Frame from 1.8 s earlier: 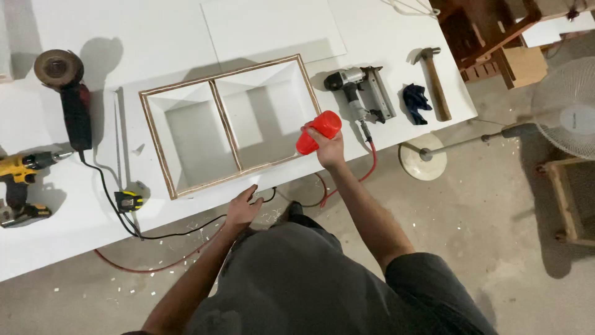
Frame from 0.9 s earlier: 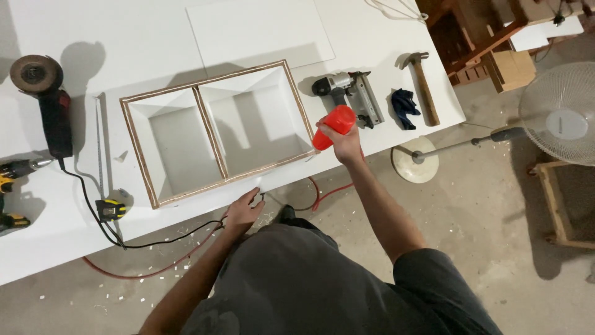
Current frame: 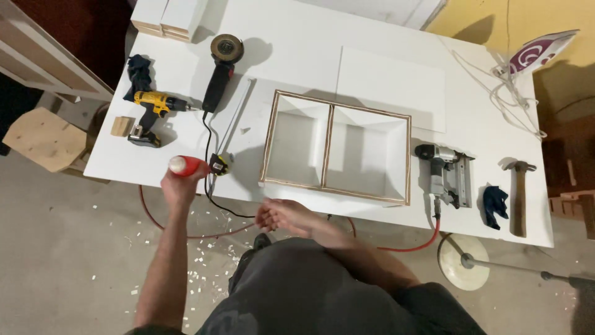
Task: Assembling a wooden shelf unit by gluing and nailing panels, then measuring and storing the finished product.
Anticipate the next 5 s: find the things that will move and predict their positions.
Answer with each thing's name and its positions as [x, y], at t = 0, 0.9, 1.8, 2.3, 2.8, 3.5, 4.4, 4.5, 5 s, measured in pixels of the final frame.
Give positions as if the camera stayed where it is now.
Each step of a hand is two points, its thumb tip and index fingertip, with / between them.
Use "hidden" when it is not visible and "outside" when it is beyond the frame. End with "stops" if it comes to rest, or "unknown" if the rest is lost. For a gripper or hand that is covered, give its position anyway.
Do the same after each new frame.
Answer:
red glue bottle: [189, 167] [166, 152] stops
white and brown backing panel: [391, 89] [395, 85] [385, 89] [417, 54] [412, 141] [323, 262] [361, 275] [359, 276] [338, 195]
left hand: [209, 173]/[186, 168] [208, 167]/[209, 175] [337, 91]/[327, 92] [358, 40]/[348, 49] [316, 157]/[307, 120] [197, 278]/[197, 280] [282, 272]/[270, 263] [281, 269]/[269, 258] [263, 179]/[255, 173]
right hand: [264, 201]/[256, 217] [440, 123]/[444, 125] [442, 112]/[442, 120] [490, 92]/[480, 99] [514, 199]/[529, 183] [459, 270]/[460, 261] [473, 273]/[474, 265] [474, 279]/[471, 267] [431, 206]/[435, 202]

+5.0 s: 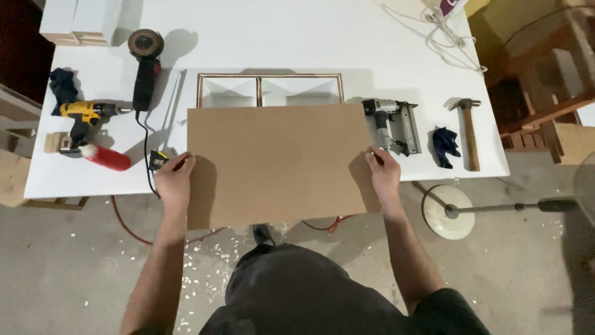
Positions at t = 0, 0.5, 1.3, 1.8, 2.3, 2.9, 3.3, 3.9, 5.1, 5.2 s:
white and brown backing panel: [281, 163] [269, 118] [268, 115] stops
left hand: [196, 159]/[187, 155] [197, 108]/[188, 105] [200, 108]/[193, 106] [200, 107]/[194, 105] [201, 107]/[194, 105] [201, 109]/[195, 106] [197, 112]/[187, 108] [211, 164]/[199, 150] [212, 166]/[199, 154] [211, 167]/[199, 155]
right hand: [366, 152]/[371, 148] [347, 112]/[352, 108] [343, 109]/[349, 103] [342, 109]/[348, 103] [342, 110]/[346, 104] [341, 110]/[346, 105] [345, 116]/[352, 109] [341, 158]/[346, 150] stops

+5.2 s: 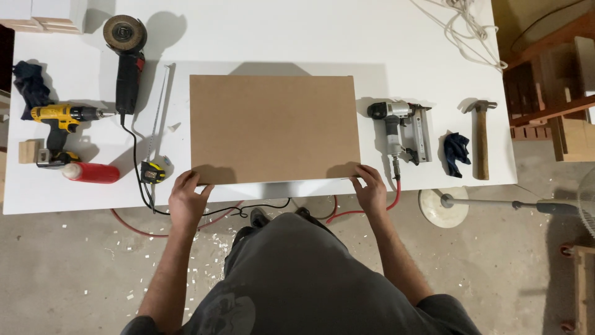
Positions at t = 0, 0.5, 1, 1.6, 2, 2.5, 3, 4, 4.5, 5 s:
left hand: [211, 186]/[198, 175] [211, 186]/[199, 175] [209, 184]/[204, 180] [210, 186]/[204, 180] [203, 98]/[194, 88] [215, 83]/[213, 77] [198, 110]/[190, 112] [197, 133]/[191, 131] [197, 155]/[191, 153] [197, 156]/[191, 153]
right hand: [351, 178]/[356, 169] [351, 178]/[356, 169] [352, 178]/[350, 174] [349, 178]/[349, 172] [352, 104]/[358, 95] [337, 87]/[339, 76] [347, 106]/[354, 101] [353, 118]/[359, 115] [356, 160]/[361, 161] [357, 161]/[362, 163]

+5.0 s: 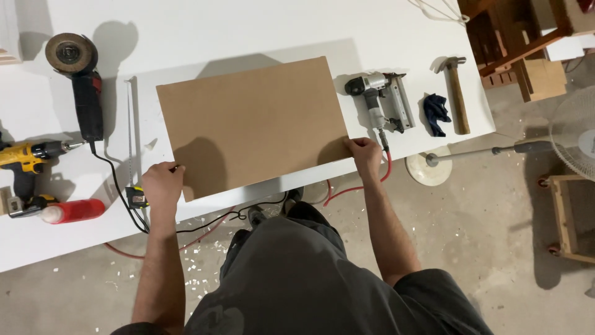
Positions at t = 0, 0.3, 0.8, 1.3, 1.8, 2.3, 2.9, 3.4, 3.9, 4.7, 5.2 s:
left hand: [183, 168]/[176, 167] [188, 163]/[175, 156] [342, 68]/[339, 70] [326, 75]/[326, 72] [324, 72]/[328, 68] [322, 73]/[327, 68] [321, 70]/[328, 61] [346, 158]/[343, 147] [312, 68]/[306, 60] [336, 100]/[341, 96] [334, 105]/[336, 99]
right hand: [346, 140]/[351, 141] [347, 140]/[351, 142] [354, 147]/[357, 144] [353, 148]/[356, 147] [351, 149]/[355, 148] [352, 150]/[356, 150] [357, 153]/[359, 158] [355, 151]/[357, 151] [353, 157]/[353, 149] [356, 146]/[357, 140] [373, 116]/[381, 111]

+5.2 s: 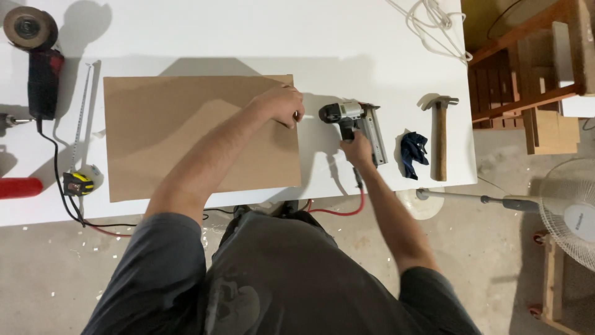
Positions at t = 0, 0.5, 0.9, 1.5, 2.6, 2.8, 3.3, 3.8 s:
pneumatic nail gun: [352, 127] [337, 164] [319, 176] [314, 177] [326, 157] [342, 119] [322, 61] [313, 61]
left hand: [291, 128]/[296, 122] [301, 117]/[303, 114] [294, 129]/[299, 122] [291, 128]/[296, 123] [291, 128]/[296, 124] [302, 106]/[296, 80] [294, 95]/[283, 78] [297, 98]/[287, 81]
right hand: [337, 145]/[348, 141] [337, 182]/[358, 174] [327, 193]/[340, 184] [321, 192]/[328, 186] [326, 168]/[342, 167] [341, 138]/[361, 138] [321, 74]/[335, 67] [309, 75]/[326, 58]

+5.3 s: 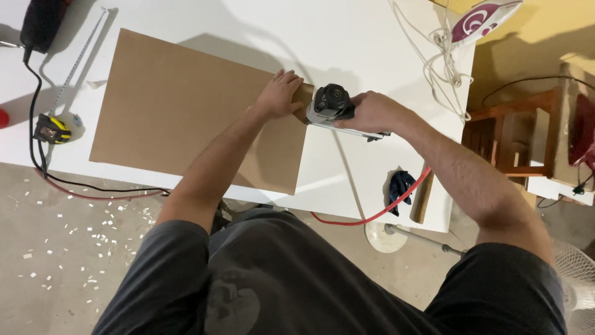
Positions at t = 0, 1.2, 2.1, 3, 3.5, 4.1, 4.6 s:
pneumatic nail gun: [336, 112] [341, 119] [328, 146] [361, 145] [296, 137] [268, 125] [265, 127]
left hand: [304, 108]/[303, 80] [302, 108]/[302, 81] [304, 108]/[303, 81] [294, 104]/[294, 75] [141, 134]/[126, 120] [115, 161]/[97, 140] [108, 161]/[93, 143]
right hand: [329, 124]/[347, 114] [339, 133]/[359, 134] [329, 159]/[350, 162] [359, 171]/[357, 171] [295, 167]/[301, 145] [260, 155]/[267, 134] [306, 171]/[311, 166]

